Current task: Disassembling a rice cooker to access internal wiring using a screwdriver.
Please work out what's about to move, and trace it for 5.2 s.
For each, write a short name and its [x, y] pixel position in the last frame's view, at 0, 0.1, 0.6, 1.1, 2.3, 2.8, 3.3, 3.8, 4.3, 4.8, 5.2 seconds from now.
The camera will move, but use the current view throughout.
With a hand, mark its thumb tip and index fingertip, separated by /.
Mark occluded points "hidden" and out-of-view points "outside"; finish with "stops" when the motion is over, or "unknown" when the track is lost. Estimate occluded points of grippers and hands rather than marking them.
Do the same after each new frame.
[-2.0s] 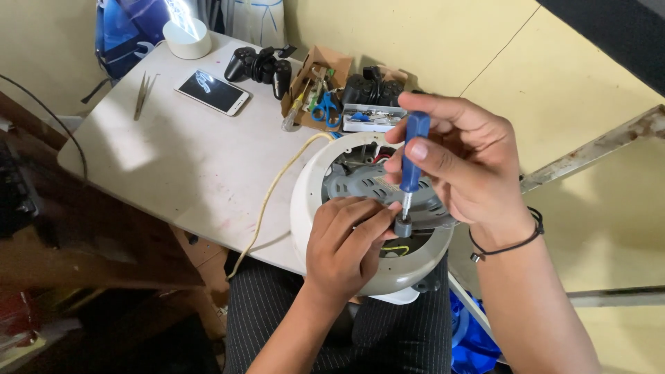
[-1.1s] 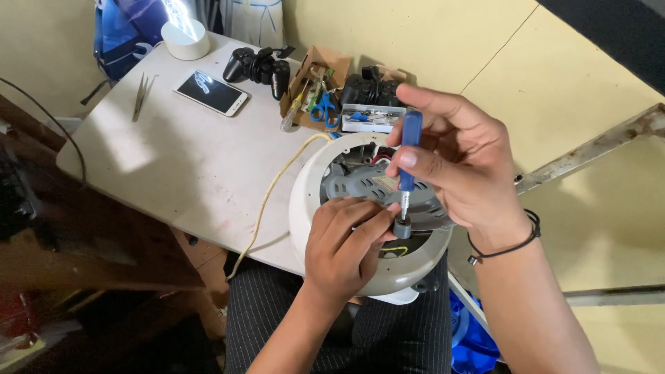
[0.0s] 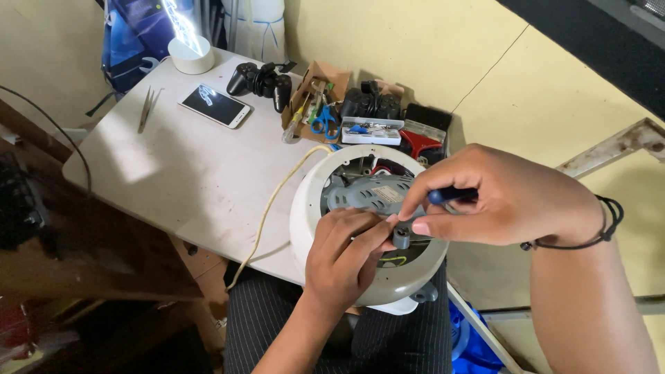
blue-handled screwdriver: [445, 195] [443, 196] [436, 209] [437, 217] [434, 253] [425, 252] [417, 258] [409, 263] [451, 294] [442, 266] [438, 273]
round gray base plate: [376, 199] [377, 199] [382, 200] [387, 202] [394, 207] [399, 206] [401, 208] [397, 212] [401, 205] [400, 213] [399, 216]
left hand: [390, 241]/[394, 223] [390, 240]/[395, 223] [394, 242]/[394, 227] [400, 247]/[401, 232] [390, 267]/[394, 247] [399, 271]/[399, 254] [387, 315]/[398, 261] [397, 275]/[394, 259] [386, 255]/[386, 229] [397, 268]/[398, 252] [382, 264]/[375, 268]
right hand: [414, 227]/[399, 225] [411, 229]/[403, 232] [406, 235]/[409, 253] [416, 240]/[427, 260] [407, 274]/[410, 261] [422, 263]/[436, 277] [411, 270]/[425, 263] [414, 272]/[419, 266] [413, 277]/[413, 267] [405, 257]/[423, 281] [395, 266]/[412, 298]

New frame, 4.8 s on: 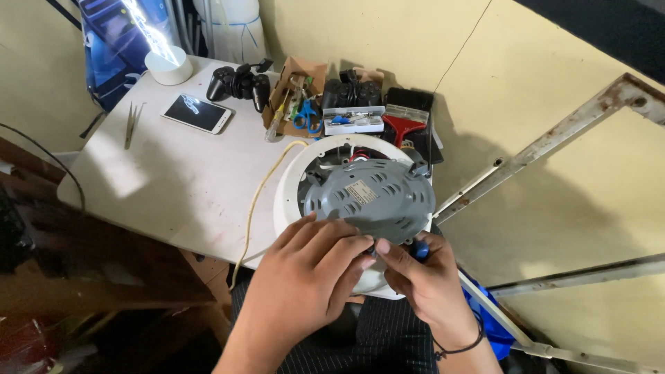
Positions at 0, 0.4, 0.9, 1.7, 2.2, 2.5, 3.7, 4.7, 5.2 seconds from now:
blue-handled screwdriver: [420, 250] [416, 258] [416, 261] [423, 286] [398, 189] [383, 197] [375, 206] stops
left hand: [366, 258]/[366, 241] [356, 255]/[349, 259] [367, 258]/[345, 251] [355, 246]/[360, 240] [358, 249]/[356, 245] stops
right hand: [382, 245]/[403, 267] [372, 255]/[392, 285] [374, 260]/[402, 286] [416, 292]/[404, 295] [404, 182]/[400, 153] [385, 195]/[379, 162] [371, 216]/[378, 167] [376, 182]/[356, 160] [370, 202]/[361, 165]

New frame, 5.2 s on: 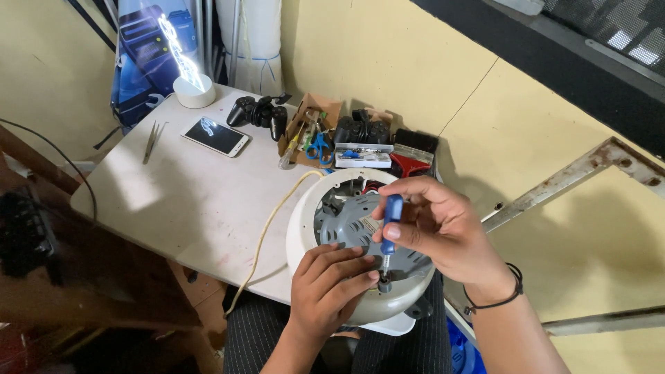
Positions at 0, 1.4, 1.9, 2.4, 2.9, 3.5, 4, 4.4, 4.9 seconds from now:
blue-handled screwdriver: [390, 235] [386, 235] [382, 236] [389, 237] [390, 236] [386, 233] [388, 223] [408, 245] [391, 253]
right hand: [388, 232]/[382, 197] [385, 232]/[381, 196] [370, 246]/[367, 203] [381, 243]/[381, 206] [391, 232]/[389, 203] [389, 223]/[374, 190] [387, 211]/[381, 182] [384, 276]/[380, 272] [391, 277]/[384, 282]

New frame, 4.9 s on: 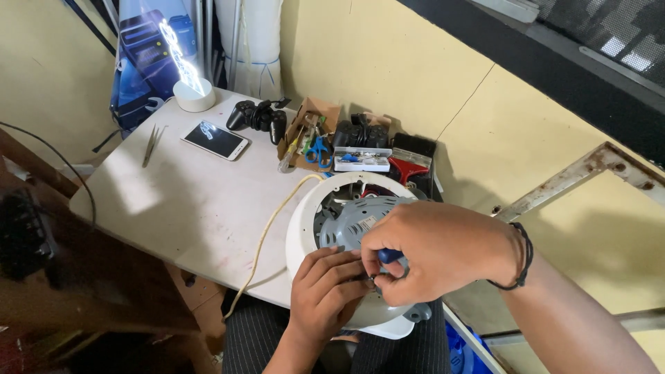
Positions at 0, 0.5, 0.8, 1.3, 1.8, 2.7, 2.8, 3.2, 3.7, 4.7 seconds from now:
blue-handled screwdriver: [390, 255] [358, 202] [348, 216] [363, 201] [456, 229] [462, 200] [460, 196] [466, 185] [459, 291] [508, 290]
round gray base plate: [374, 236] [372, 256] [371, 253] [370, 241] [378, 251] [387, 171] [381, 158] [347, 189] [345, 297] [402, 278]
small screw: hidden hidden hidden [316, 201] [289, 200] [252, 199] stops
left hand: [363, 288]/[367, 285] [353, 309]/[357, 287] [322, 246]/[313, 223] [313, 206]/[313, 190] [244, 200]/[251, 199] [340, 193]/[338, 156] [327, 170]/[336, 149] [281, 207]/[284, 190] [292, 339]/[310, 308] [370, 332]/[374, 298]
right hand: [389, 277]/[383, 283] [339, 221]/[347, 227] [322, 235]/[323, 239] [333, 205]/[315, 198] [423, 227]/[418, 212] [450, 146]/[441, 158] [443, 137]/[437, 151] [428, 169]/[425, 163] [440, 280]/[432, 262] [495, 270]/[490, 257]

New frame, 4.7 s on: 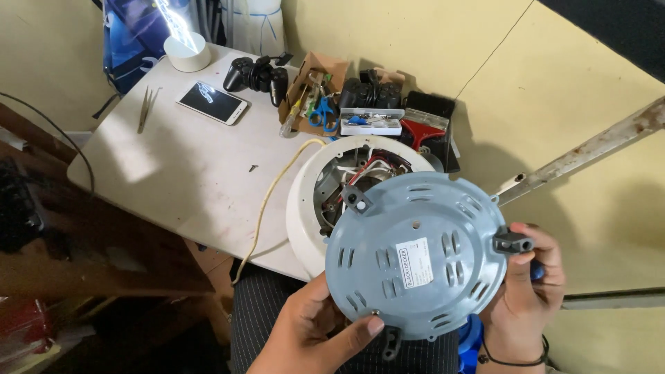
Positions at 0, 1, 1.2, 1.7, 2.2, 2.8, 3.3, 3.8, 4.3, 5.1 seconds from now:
blue-handled screwdriver: [536, 271] [542, 286] [544, 292] [554, 305] [553, 302] [537, 286] [522, 271] [504, 211] [561, 238] [525, 209]
round gray base plate: [416, 257] [455, 309] [454, 310] [455, 319] [464, 328] [456, 332] [431, 293] [409, 194] [442, 256] [373, 185]
left hand: [378, 319]/[383, 280] [375, 328]/[374, 338] [370, 330]/[373, 339] [361, 320]/[365, 332] [361, 314]/[355, 310] [354, 314]/[351, 313] [343, 333]/[353, 292] [350, 188]/[345, 217] [357, 231]/[351, 243] [324, 244]/[324, 229]
right hand: [523, 249]/[517, 234] [533, 295]/[528, 275] [529, 300]/[530, 278] [539, 308]/[538, 293] [542, 300]/[537, 288] [524, 298]/[524, 287] [486, 267]/[500, 246] [483, 186]/[493, 164] [519, 215]/[528, 207] [477, 194]/[480, 144]

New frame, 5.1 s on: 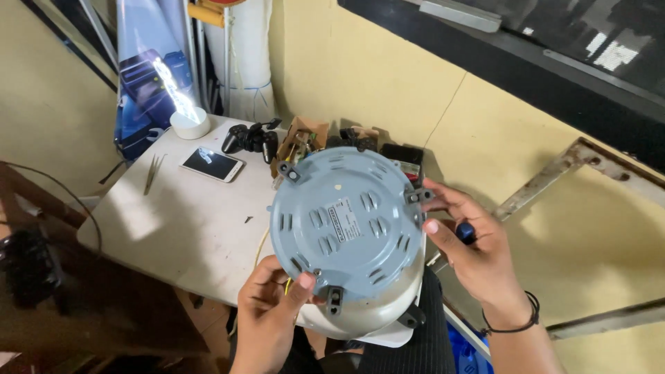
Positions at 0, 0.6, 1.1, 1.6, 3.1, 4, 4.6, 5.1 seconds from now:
blue-handled screwdriver: [465, 233] [436, 245] [436, 241] hidden [409, 306] [468, 269] [360, 232] [380, 215]
round gray base plate: [346, 223] [186, 234] [222, 257] [236, 247] stops
white rice cooker body: [351, 265] [351, 265] [351, 265] [350, 250] [347, 259] stops
left hand: [308, 275]/[308, 263] [197, 251]/[188, 238] [224, 271]/[233, 265] [236, 290]/[250, 312] [253, 281]/[247, 272] [280, 305]/[272, 290] [304, 318]/[317, 291] [315, 285]/[323, 292]
right hand: [427, 224]/[426, 185] [403, 238]/[406, 225] [408, 234]/[408, 222] [419, 292]/[399, 229] [364, 316]/[391, 279] [493, 266]/[481, 260] [365, 224]/[362, 225] [393, 215]/[394, 192]

